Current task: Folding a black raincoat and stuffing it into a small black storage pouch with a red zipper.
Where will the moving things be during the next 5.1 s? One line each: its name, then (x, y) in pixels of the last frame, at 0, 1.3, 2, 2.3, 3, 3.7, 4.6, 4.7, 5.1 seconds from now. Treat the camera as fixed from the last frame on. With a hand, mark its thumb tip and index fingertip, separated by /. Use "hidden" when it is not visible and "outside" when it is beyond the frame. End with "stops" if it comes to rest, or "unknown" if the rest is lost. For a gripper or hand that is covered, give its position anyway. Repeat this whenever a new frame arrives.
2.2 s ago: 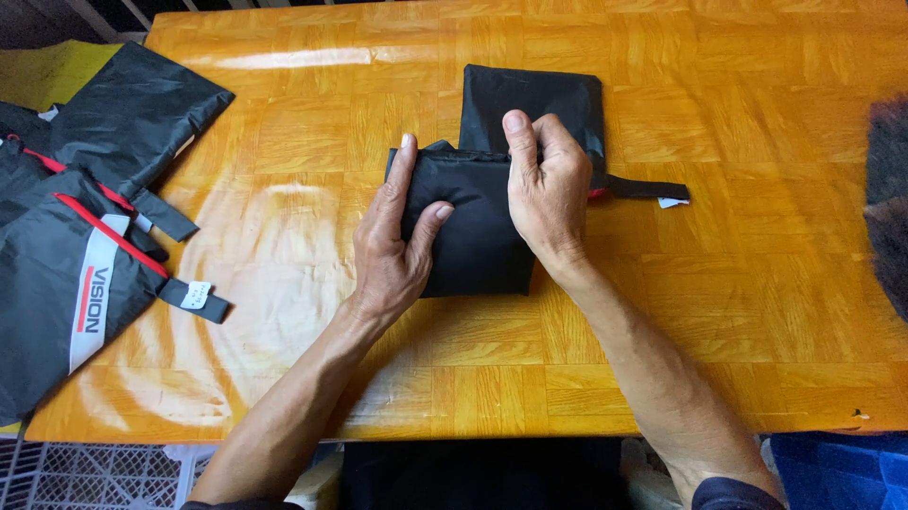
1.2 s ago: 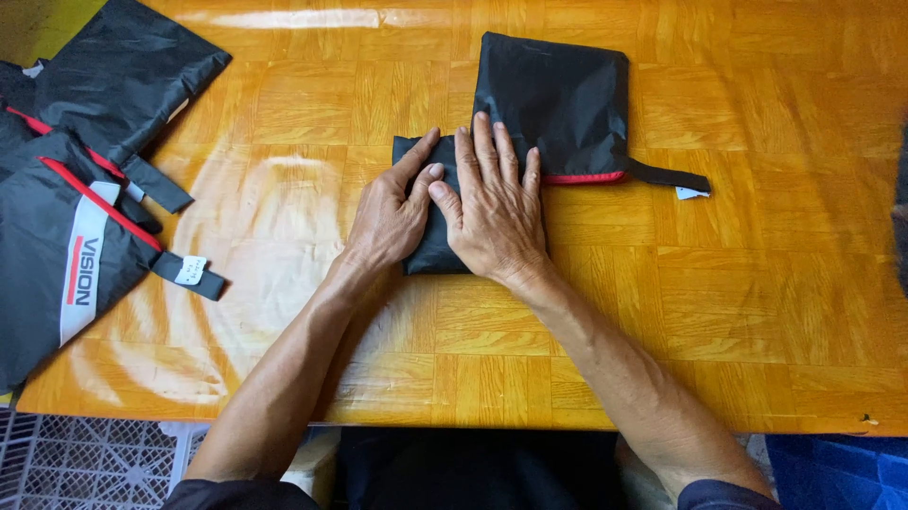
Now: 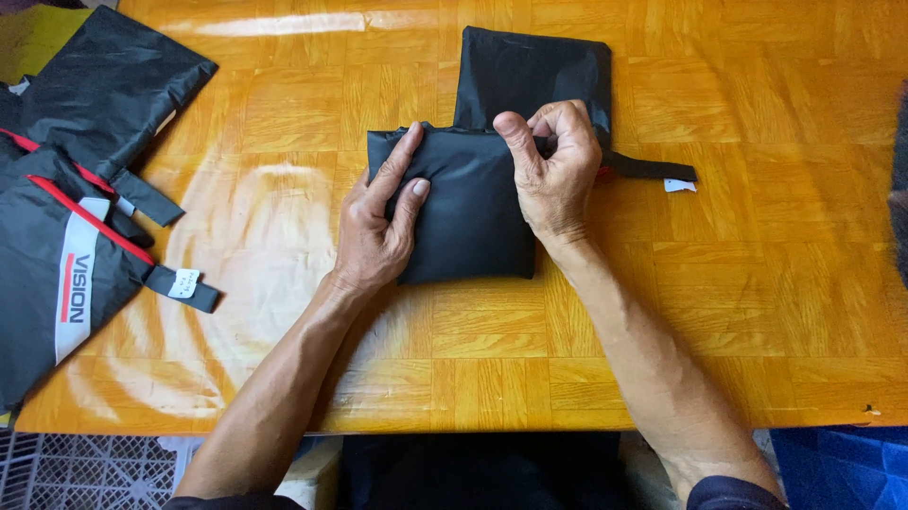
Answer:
folded black raincoat: (460, 205) (413, 158) (401, 123) (418, 100) (509, 194) (485, 242) (512, 254) stops
left hand: (419, 182)/(416, 130) (353, 150)/(326, 108) (347, 154)/(278, 120) (420, 179)/(363, 139) (432, 291)/(397, 128) (463, 220)/(429, 170) (522, 240)/(505, 165) (529, 250)/(506, 172) (545, 287)/(503, 171)
right hand: (504, 117)/(536, 144) (455, 161)/(467, 153) (406, 195)/(419, 160) (492, 126)/(501, 107) (621, 94)/(594, 120) (519, 120)/(519, 153) (508, 129)/(513, 162) stops

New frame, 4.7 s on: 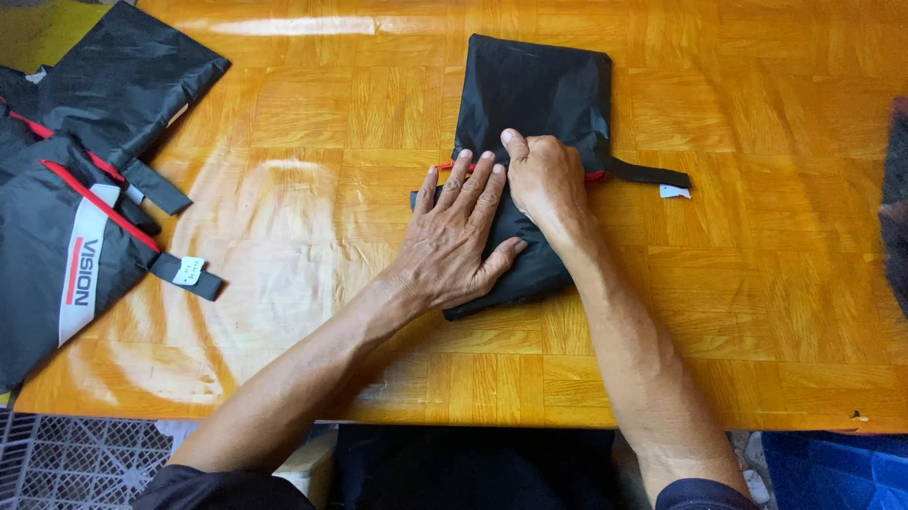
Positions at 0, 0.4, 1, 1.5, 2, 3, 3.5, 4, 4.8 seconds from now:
folded black raincoat: (508, 246) (506, 245) (498, 243) (499, 243) (505, 241) (477, 213) (480, 226) (491, 222) (499, 227)
left hand: (523, 245)/(504, 169) (537, 281)/(501, 168) (535, 278)/(503, 172) (533, 275)/(503, 170) (538, 280)/(502, 169) (461, 190)/(413, 130) (456, 208)/(440, 159) (476, 185)/(453, 163) (453, 170)/(435, 171)
right hand: (508, 130)/(512, 158) (503, 129)/(514, 158) (509, 178)/(516, 166) (512, 179)/(511, 159) (514, 155)/(543, 170) (520, 148)/(530, 148) (522, 168)/(531, 161) (533, 138)/(540, 153) (533, 143)/(539, 167)

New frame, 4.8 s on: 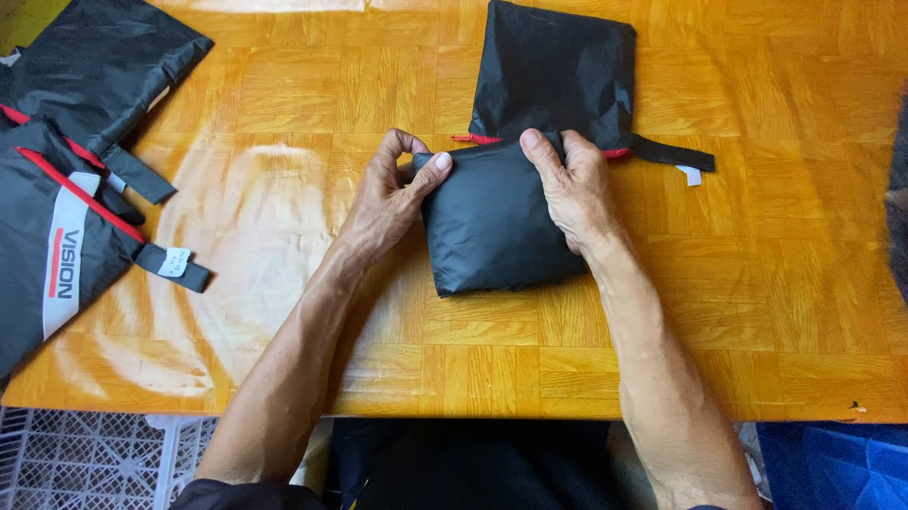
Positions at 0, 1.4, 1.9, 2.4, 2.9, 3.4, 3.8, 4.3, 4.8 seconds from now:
black pouch with red zipper: (556, 78) (556, 78) (567, 83) (466, 73) (452, 75) (470, 79) (468, 75) (467, 60) (427, 71)
left hand: (448, 157)/(429, 159) (531, 264)/(483, 159) (519, 116)/(517, 121) (470, 135)/(457, 130) (478, 144)/(486, 143) (482, 135)/(495, 128) (470, 134)/(484, 137) (502, 115)/(510, 121) (509, 119)/(506, 124)
right hand: (532, 129)/(538, 154) (517, 137)/(537, 148) (502, 163)/(526, 141) (503, 165)/(521, 152) (505, 170)/(526, 164) (508, 174)/(510, 133) (518, 164)/(520, 138) (516, 172)/(522, 122) (508, 184)/(554, 138)

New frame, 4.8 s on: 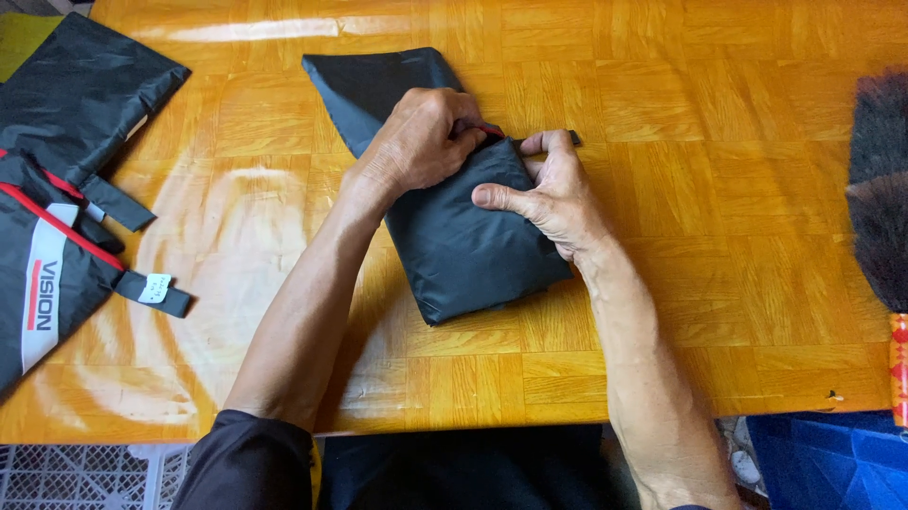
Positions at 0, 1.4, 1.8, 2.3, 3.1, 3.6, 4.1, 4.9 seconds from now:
folded black raincoat: (472, 238) (480, 229) (492, 205) (497, 193) (507, 168) stops
black pouch with red zipper: (392, 91) (464, 81) (504, 79) (499, 64) (492, 55) (496, 44) (500, 47) (503, 56)
left hand: (478, 133)/(475, 138) (490, 130)/(505, 129) (416, 134)/(430, 132) (412, 114)/(416, 107) (434, 102)/(445, 100) (445, 99)/(447, 100) stops
right hand: (480, 195)/(523, 149) (479, 185)/(520, 140) (496, 167)/(545, 129) (518, 149)/(558, 119) (550, 129)/(577, 112) (550, 126)/(580, 110) (542, 127)/(578, 111) (539, 129)/(577, 113)

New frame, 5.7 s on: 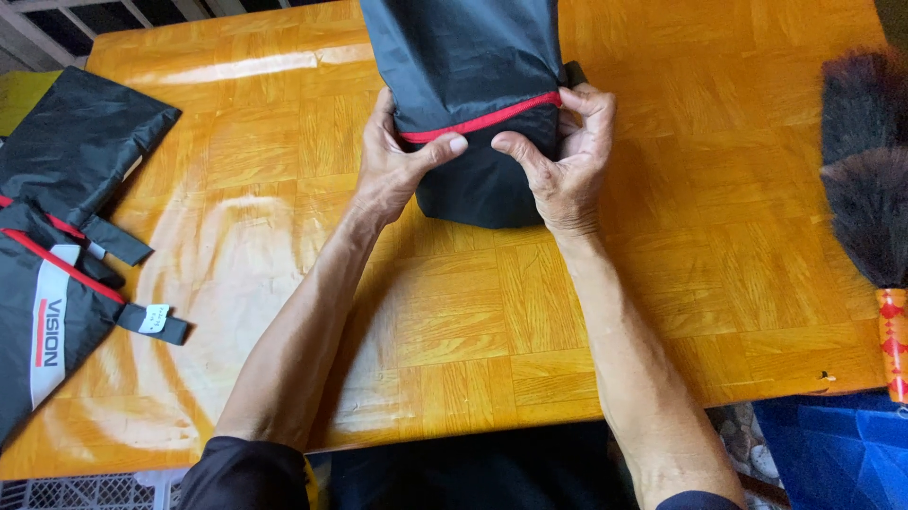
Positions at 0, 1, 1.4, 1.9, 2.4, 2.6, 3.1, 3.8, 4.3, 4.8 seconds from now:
folded black raincoat: (482, 173) (465, 173) (494, 192) (475, 206) (476, 209) (476, 215) (457, 216) hidden hidden hidden
black pouch with red zipper: (468, 54) (445, 68) (494, 79) (470, 92) (475, 94) (477, 104) (459, 102) (473, 128) (455, 122) (459, 133)
left hand: (461, 142)/(426, 100) (459, 151)/(395, 88) (469, 185)/(432, 94) (456, 187)/(435, 148) (454, 201)/(445, 152) (447, 205)/(440, 157) (441, 166)/(422, 118) (436, 195)/(433, 158) (428, 167)/(414, 84) (430, 166)/(415, 116)
right hand: (494, 138)/(560, 98) (571, 108)/(631, 78) (508, 138)/(557, 79) (479, 169)/(531, 93) (486, 191)/(515, 131) (494, 201)/(516, 145) (484, 158)/(514, 112) (483, 177)/(515, 133) (485, 155)/(517, 97) (460, 161)/(506, 114)

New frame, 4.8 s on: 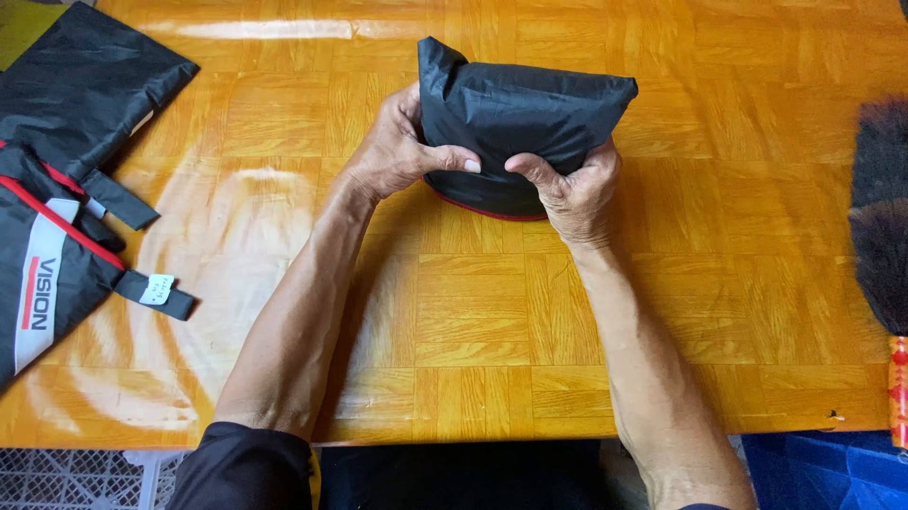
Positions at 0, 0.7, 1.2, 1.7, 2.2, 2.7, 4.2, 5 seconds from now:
black pouch with red zipper: (514, 130) (510, 127) (508, 105) (518, 98) (510, 99) (507, 103) (472, 177) (487, 185)
left hand: (480, 162)/(471, 107) (480, 180)/(473, 147) (482, 161)/(461, 74) (454, 133)/(465, 111) (459, 147)/(432, 136) (445, 157)/(423, 145) (493, 229)/(471, 109) (467, 130)/(464, 121)
right hand: (510, 160)/(563, 117) (516, 157)/(565, 114) (496, 180)/(547, 98) (521, 153)/(552, 113) (530, 149)/(562, 149) (541, 167)/(553, 155) (472, 139)/(498, 107) (558, 81)/(528, 102)

